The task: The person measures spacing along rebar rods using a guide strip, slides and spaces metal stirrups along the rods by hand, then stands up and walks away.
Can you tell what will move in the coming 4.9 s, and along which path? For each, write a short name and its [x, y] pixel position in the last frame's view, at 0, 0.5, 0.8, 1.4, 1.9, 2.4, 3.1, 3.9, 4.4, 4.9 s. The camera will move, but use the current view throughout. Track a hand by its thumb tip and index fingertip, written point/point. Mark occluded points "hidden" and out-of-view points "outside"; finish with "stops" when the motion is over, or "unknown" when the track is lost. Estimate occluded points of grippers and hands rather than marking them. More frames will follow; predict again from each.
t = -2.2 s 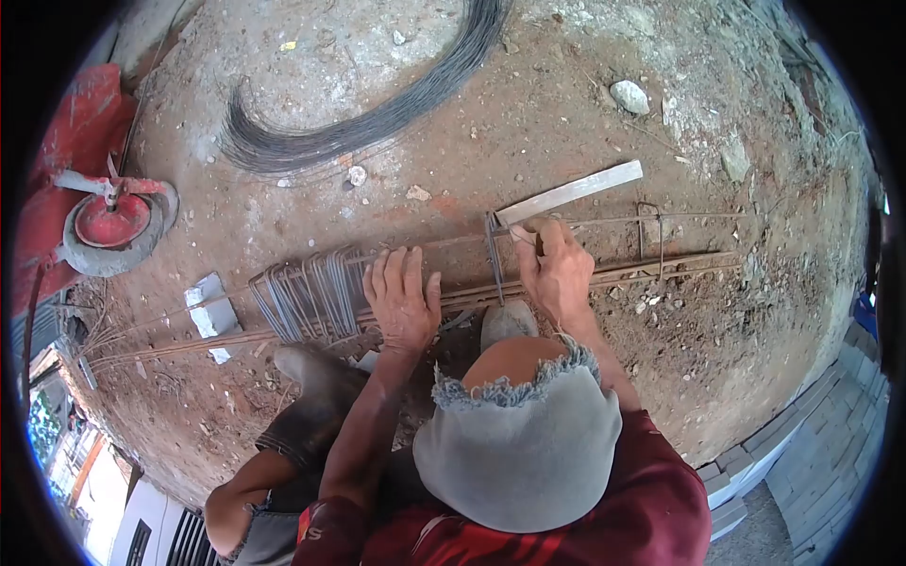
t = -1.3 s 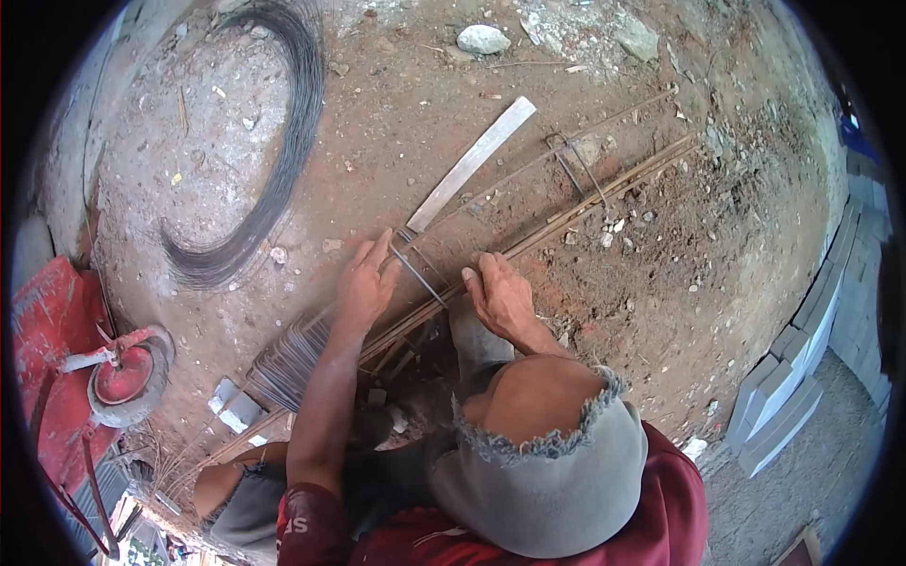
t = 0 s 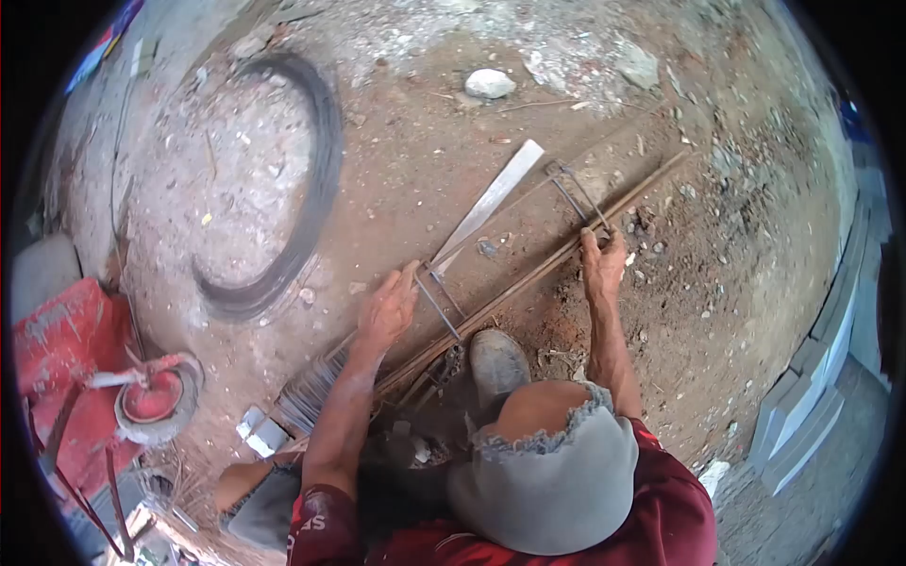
bundle of long rusty rebar rods: [425, 357] [425, 357] [425, 357] [314, 432] [357, 413] stops
bunch of grey metal stirrups: [314, 393] [314, 393] [314, 393] [314, 393] [321, 397] [310, 414] [272, 428] [279, 429] [260, 427] [275, 428]
rectangular metal stirrup: hidden hidden hidden hidden hidden hidden hidden [373, 374] [358, 374] [356, 383]
left hand: [414, 291]/[416, 261] [326, 318]/[306, 286] [166, 429]/[158, 425] [264, 452]/[282, 455] [301, 414]/[303, 416] [269, 434]/[277, 433] [285, 434]/[267, 430] [313, 425]/[282, 414] [303, 430]/[272, 393] [321, 409]/[286, 383]
right hand: [587, 230]/[605, 226] [581, 139]/[583, 126] [134, 299]/[155, 265] [292, 383]/[305, 369] [320, 376]/[333, 375] [310, 408]/[319, 406] [292, 429]/[302, 434] [348, 382]/[366, 389] [342, 383]/[354, 381] [352, 383]/[368, 384]

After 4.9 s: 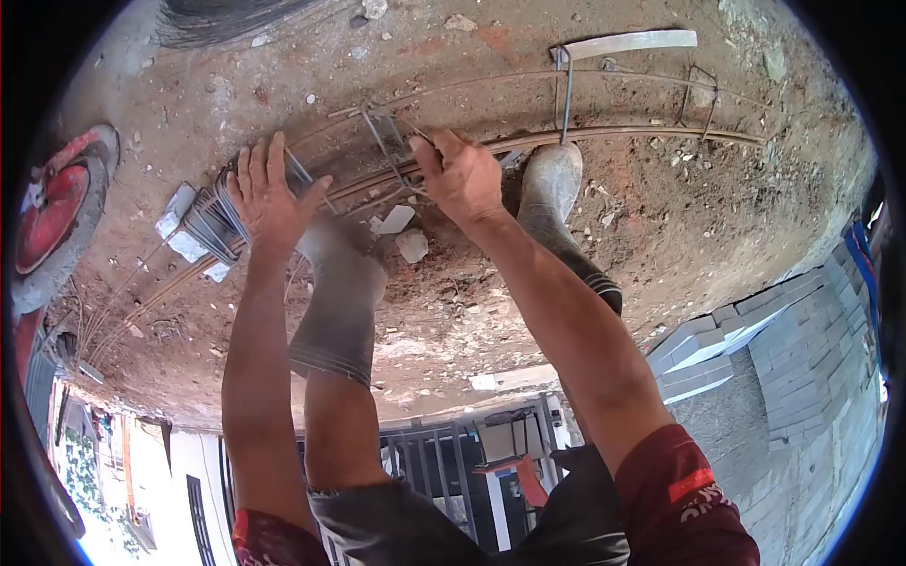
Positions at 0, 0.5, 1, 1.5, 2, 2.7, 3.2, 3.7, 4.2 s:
bundle of long rusty rebar rods: [347, 188] [347, 188] [347, 188] [347, 188] [347, 188] [347, 188] [262, 227] [252, 238] [256, 241]
rectangular metal stirrup: [394, 146] [368, 147] stops
left hand: [319, 179]/[275, 133] [270, 272]/[239, 245] [243, 414]/[240, 409] [183, 456]/[206, 428] [157, 372]/[176, 370] [178, 305]/[199, 301] [163, 281]/[161, 262] [154, 273]/[155, 251] [145, 270]/[143, 250]
right hand: [418, 142]/[432, 149] [375, 263]/[399, 264] [260, 356]/[277, 350] [227, 471]/[248, 443] [208, 284]/[235, 258] [279, 191]/[305, 173] [227, 210]/[267, 185] [223, 195]/[234, 197] [220, 205]/[245, 190]

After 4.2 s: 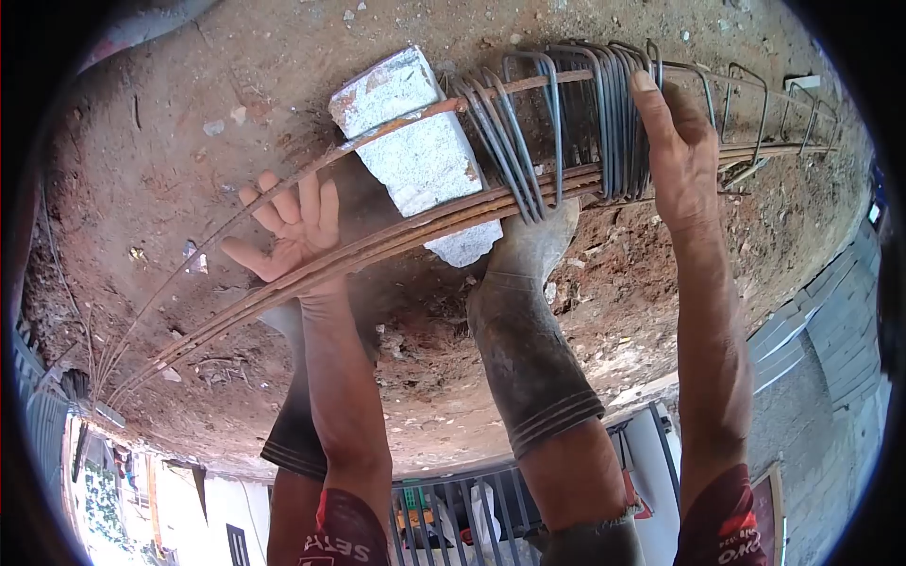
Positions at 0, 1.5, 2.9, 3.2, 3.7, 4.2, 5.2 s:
bundle of long rusty rebar rods: [453, 216] [457, 234] [447, 246] [445, 249] [446, 230] [447, 237] [468, 273]
bunch of grey metal stirrups: [595, 125] [627, 125] [350, 221] [348, 219] [346, 206] [347, 211] [369, 248]
rectangular metal stirrup: [689, 93] [689, 93] [548, 167] [519, 156] [602, 140] [600, 144] [601, 179]
left hand: [223, 248]/[237, 190] [200, 284]/[207, 216] [211, 271]/[215, 221] [215, 267]/[219, 215] [226, 252]/[228, 200] [233, 259]/[229, 220] [271, 285]/[273, 247]
right hand: [640, 90]/[623, 94] [661, 182]/[725, 148] [593, 154]/[599, 192] [578, 169]/[595, 181] [679, 128]/[671, 148] [662, 153]/[661, 155] [659, 210]/[652, 221]

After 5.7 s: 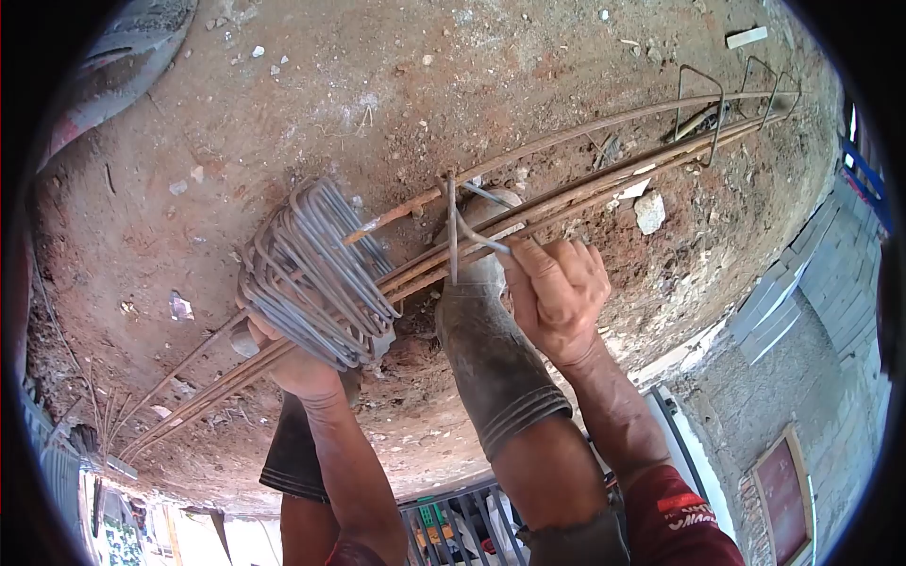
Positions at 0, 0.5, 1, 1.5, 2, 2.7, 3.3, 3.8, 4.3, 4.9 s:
bundle of long rusty rebar rods: [411, 277] [404, 288] [354, 302] [393, 251] [394, 233] stops
bunch of grey metal stirrups: [319, 272] [328, 280] [329, 282] [321, 270] [343, 228] stops
rectangular metal stirrup: [477, 226] [422, 206] [399, 229] [448, 231] [534, 210] [461, 221] [449, 256] [487, 246] [447, 252] [478, 230]
rectangular metal stirrup: hidden hidden hidden hidden hidden [438, 199] [400, 233] [410, 232] [412, 238] [445, 196]
left hand: [295, 311]/[277, 279] [262, 325]/[258, 284] [251, 333]/[274, 292] [271, 331]/[282, 310] [430, 220]/[407, 191] [375, 201]/[394, 204] [342, 255]/[362, 256] [346, 258]/[365, 255] [349, 261]/[360, 249] [391, 189]/[387, 147]
right hand: [510, 261]/[518, 247] [408, 260]/[412, 222] [405, 282]/[398, 256] [424, 297]/[406, 260] [479, 281]/[467, 231] [484, 307]/[494, 266] [486, 353]/[493, 315] [554, 277]/[535, 293] [491, 262]/[473, 249] [500, 256]/[508, 235]

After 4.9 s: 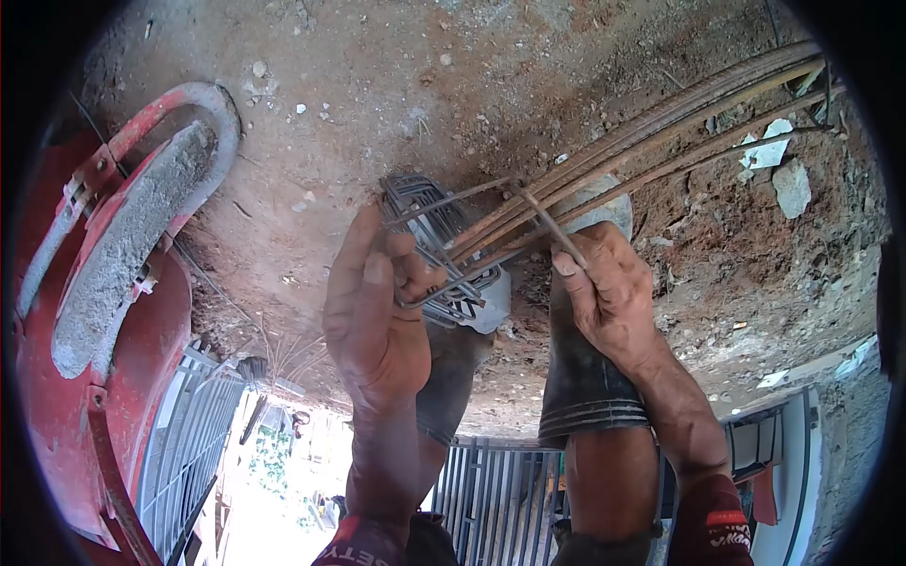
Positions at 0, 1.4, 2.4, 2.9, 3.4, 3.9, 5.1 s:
bundle of long rusty rebar rods: [474, 241] [474, 241] [474, 241] [474, 241] [474, 241] [474, 241] [518, 172]
rectangular metal stirrup: [527, 241] [571, 230] [571, 246] [563, 244] [545, 237] [557, 243] [560, 246]
rectangular metal stirrup: [442, 241] [502, 244] [524, 234] [511, 238] [508, 235] [511, 233] hidden
left hand: [371, 261]/[381, 209] [536, 156]/[540, 157] [560, 159]/[558, 161] [530, 146]/[543, 154] [564, 148]/[561, 153] [557, 149]/[550, 164] [608, 189]/[581, 177]
right hand: [556, 265]/[561, 244] [626, 196]/[610, 190] [615, 226]/[596, 209] [614, 214]/[594, 199] [585, 217]/[566, 202] [607, 206]/[578, 212] [604, 186]/[579, 221]

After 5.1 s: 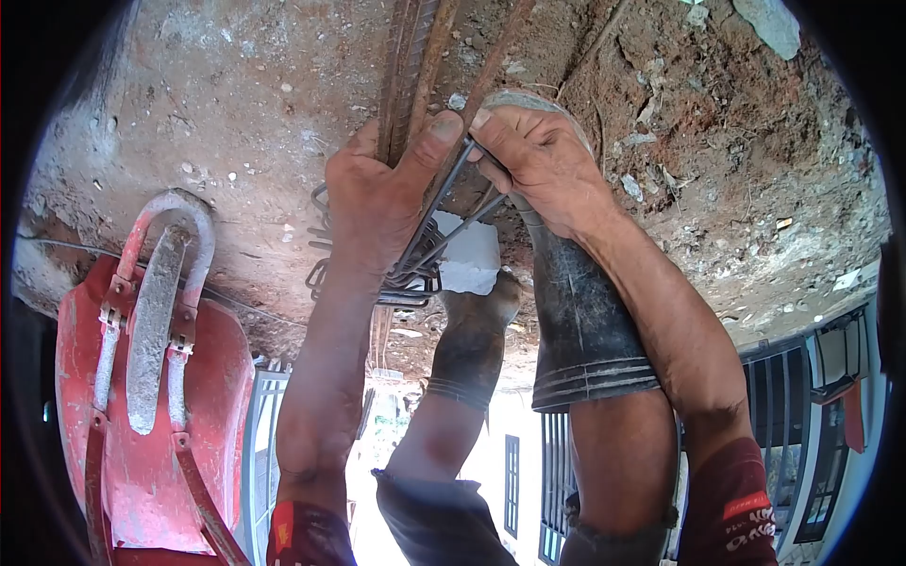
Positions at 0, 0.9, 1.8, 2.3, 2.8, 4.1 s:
bundle of long rusty rebar rods: [403, 141] [404, 201] stops
rectangular metal stirrup: [450, 205] [462, 200] [452, 183] [470, 94] [461, 30] [469, 8]
rectangular metal stirrup: hidden [388, 219] [354, 202] [354, 198] hidden [358, 184]
left hand: [451, 124]/[443, 119] [424, 93]/[429, 106] [286, 155]/[307, 155] [290, 198]/[315, 187] [329, 126]/[335, 118] [388, 319]/[360, 311]
right hand: [470, 115]/[474, 165] [461, 103]/[488, 163] [505, 115]/[489, 155] [586, 111]/[547, 119] [584, 33]/[548, 37] [398, 227]/[384, 216]

